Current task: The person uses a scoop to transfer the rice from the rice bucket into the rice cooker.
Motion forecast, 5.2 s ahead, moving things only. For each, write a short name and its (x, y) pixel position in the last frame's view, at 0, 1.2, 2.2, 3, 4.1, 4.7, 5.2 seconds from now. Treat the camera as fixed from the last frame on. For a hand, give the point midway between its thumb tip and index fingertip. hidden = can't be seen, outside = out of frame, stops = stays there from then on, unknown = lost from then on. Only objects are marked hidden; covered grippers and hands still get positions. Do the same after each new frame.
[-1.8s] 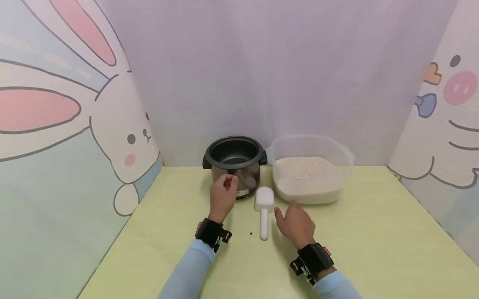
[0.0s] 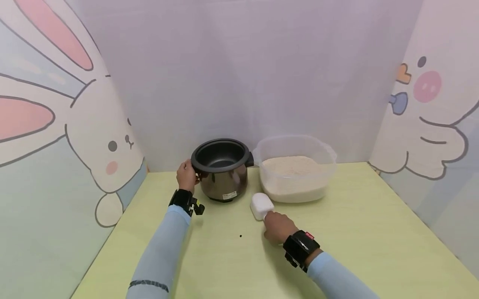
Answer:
white plastic rice scoop: (263, 209) (259, 178) (287, 136) (293, 149) (288, 163) (281, 167) (278, 169)
right hand: (272, 228) (273, 190) (297, 154) (298, 162) (297, 172) (287, 172) (287, 175)

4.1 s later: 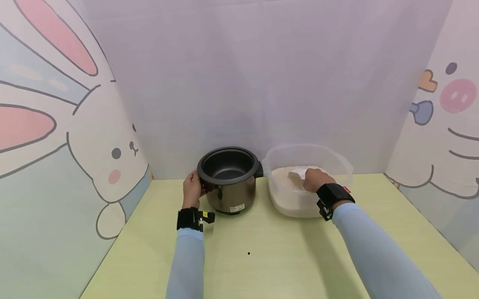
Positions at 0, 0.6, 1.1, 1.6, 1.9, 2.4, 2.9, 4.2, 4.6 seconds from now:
white plastic rice scoop: (300, 174) (293, 178) (290, 180) (287, 182) (286, 180) (284, 177) (287, 170) (267, 142) (255, 140)
right hand: (310, 184) (299, 183) (299, 187) (296, 185) (296, 182) (297, 179) (299, 173) (277, 147) (265, 147)

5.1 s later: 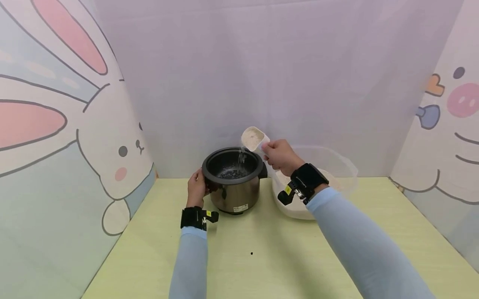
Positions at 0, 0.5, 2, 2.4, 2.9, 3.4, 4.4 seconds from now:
white plastic rice scoop: (257, 140) (254, 139) (251, 142) (249, 143) (248, 144) (247, 146) (262, 135)
right hand: (267, 150) (264, 152) (260, 155) (258, 156) (257, 157) (258, 158) (274, 147)

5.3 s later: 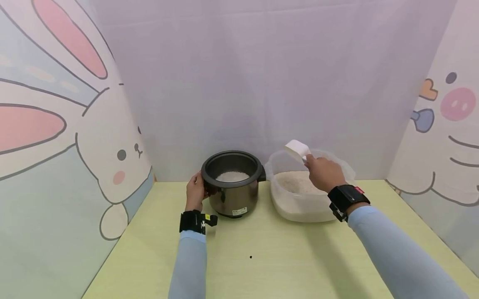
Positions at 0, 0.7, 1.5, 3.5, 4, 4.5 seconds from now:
white plastic rice scoop: (299, 151) (318, 171) (316, 177) (302, 184) hidden hidden
right hand: (310, 165) (329, 181) (329, 184) (312, 189) unknown

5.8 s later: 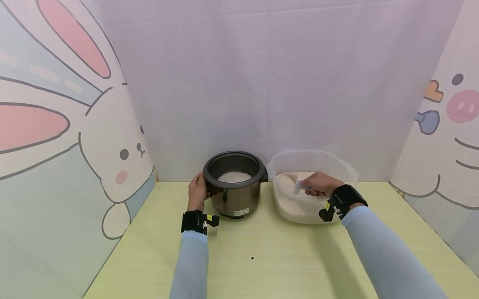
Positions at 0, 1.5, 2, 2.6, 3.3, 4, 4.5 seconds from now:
white plastic rice scoop: (291, 183) (272, 151) (262, 145) (263, 141) (258, 141) (253, 145) (245, 149)
right hand: (303, 184) (284, 156) (274, 156) (273, 153) (268, 155) (262, 159) (256, 163)

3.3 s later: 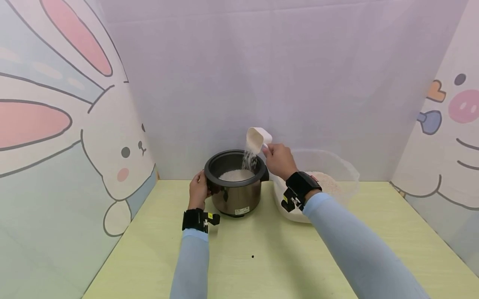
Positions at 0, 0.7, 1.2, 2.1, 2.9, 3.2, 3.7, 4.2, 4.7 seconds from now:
white plastic rice scoop: (260, 140) (255, 144) (246, 148) (242, 155) (289, 149) (307, 156) (323, 169) (326, 176) (324, 181)
right hand: (269, 154) (263, 158) (257, 162) (254, 165) (300, 162) (315, 170) (336, 181) stops

